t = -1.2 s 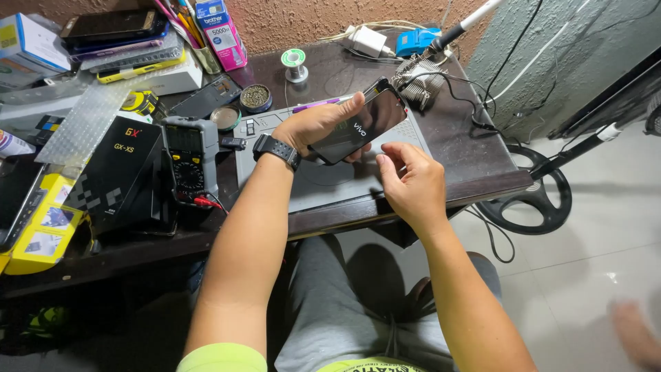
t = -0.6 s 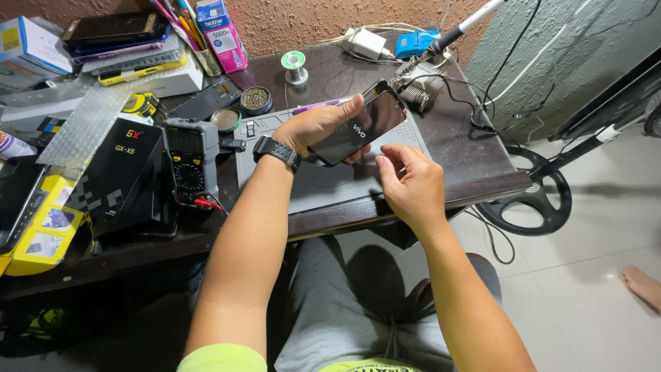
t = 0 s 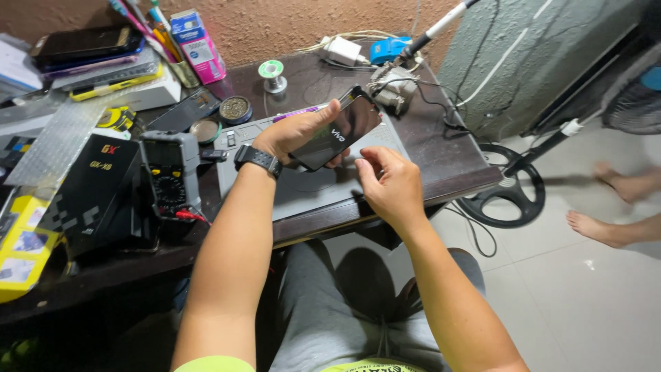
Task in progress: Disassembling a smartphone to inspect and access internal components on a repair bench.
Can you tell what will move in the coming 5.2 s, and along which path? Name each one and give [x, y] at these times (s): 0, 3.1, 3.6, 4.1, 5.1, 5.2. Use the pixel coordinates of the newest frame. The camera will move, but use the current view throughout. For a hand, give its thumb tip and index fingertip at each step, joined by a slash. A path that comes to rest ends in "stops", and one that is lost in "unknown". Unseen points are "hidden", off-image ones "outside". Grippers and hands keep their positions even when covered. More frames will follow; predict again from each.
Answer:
left hand: [341, 99]/[349, 141] [335, 101]/[352, 127] [336, 106]/[344, 137] [333, 96]/[346, 127] [334, 97]/[346, 132] [334, 98]/[344, 134]

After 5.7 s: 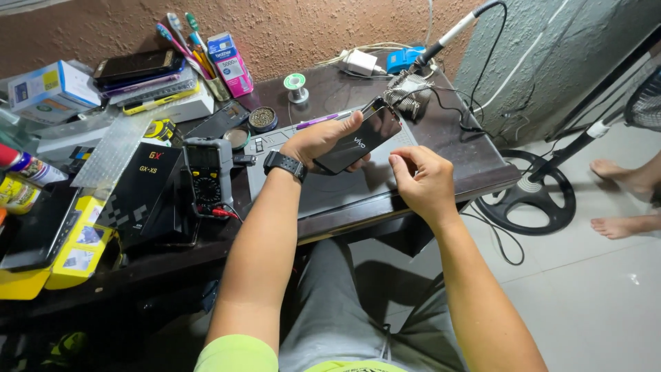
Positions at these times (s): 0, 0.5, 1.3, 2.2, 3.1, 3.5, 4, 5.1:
right hand: [394, 155]/[390, 156] [393, 155]/[389, 155] [387, 160]/[385, 161] [383, 164]/[382, 163] [381, 167]/[381, 164] stops

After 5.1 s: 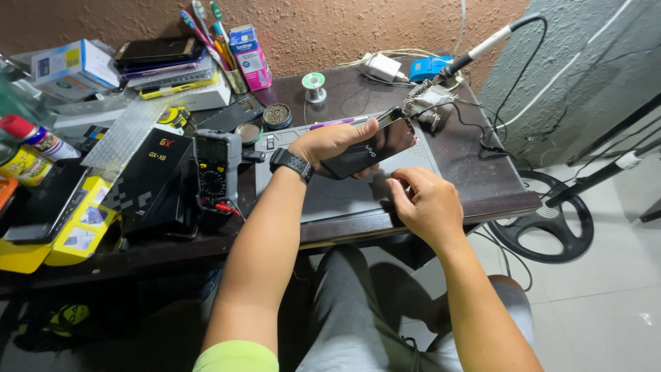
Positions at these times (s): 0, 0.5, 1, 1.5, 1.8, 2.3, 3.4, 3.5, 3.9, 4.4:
right hand: [392, 182]/[392, 178] [393, 182]/[392, 177] [386, 184]/[395, 153] [373, 201]/[383, 152] [372, 199]/[377, 154] [374, 199]/[387, 153] [388, 198]/[395, 191] stops

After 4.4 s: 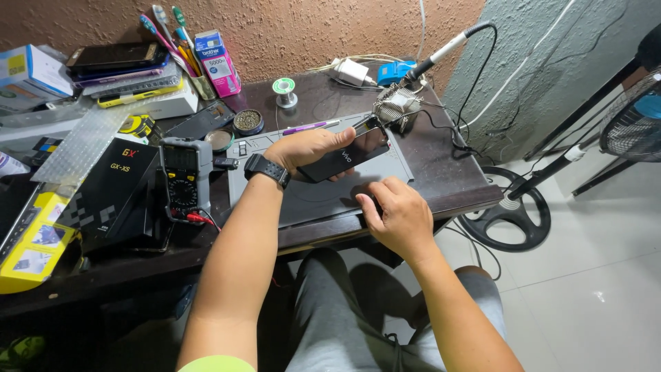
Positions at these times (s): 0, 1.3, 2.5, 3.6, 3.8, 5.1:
right hand: [362, 198]/[369, 193] [363, 199]/[369, 197] [362, 200]/[369, 200] [352, 200]/[356, 155] [351, 203]/[358, 157] [358, 204]/[363, 191]

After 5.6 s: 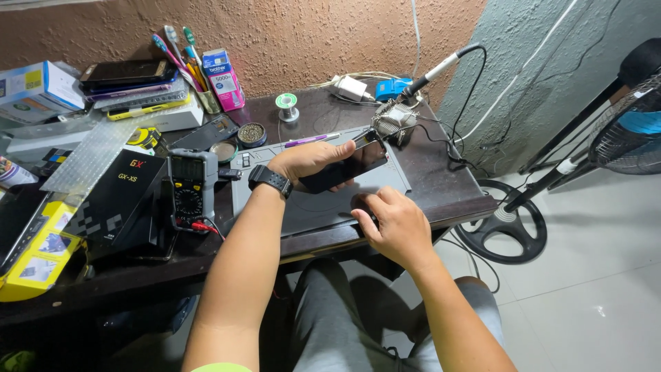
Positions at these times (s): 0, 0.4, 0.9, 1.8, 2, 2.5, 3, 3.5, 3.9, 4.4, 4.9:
right hand: [357, 212]/[362, 200] [357, 213]/[362, 200] [357, 212]/[360, 198] [355, 214]/[360, 194] [355, 215]/[360, 194] [354, 214]/[356, 195] [353, 214]/[352, 192] stops

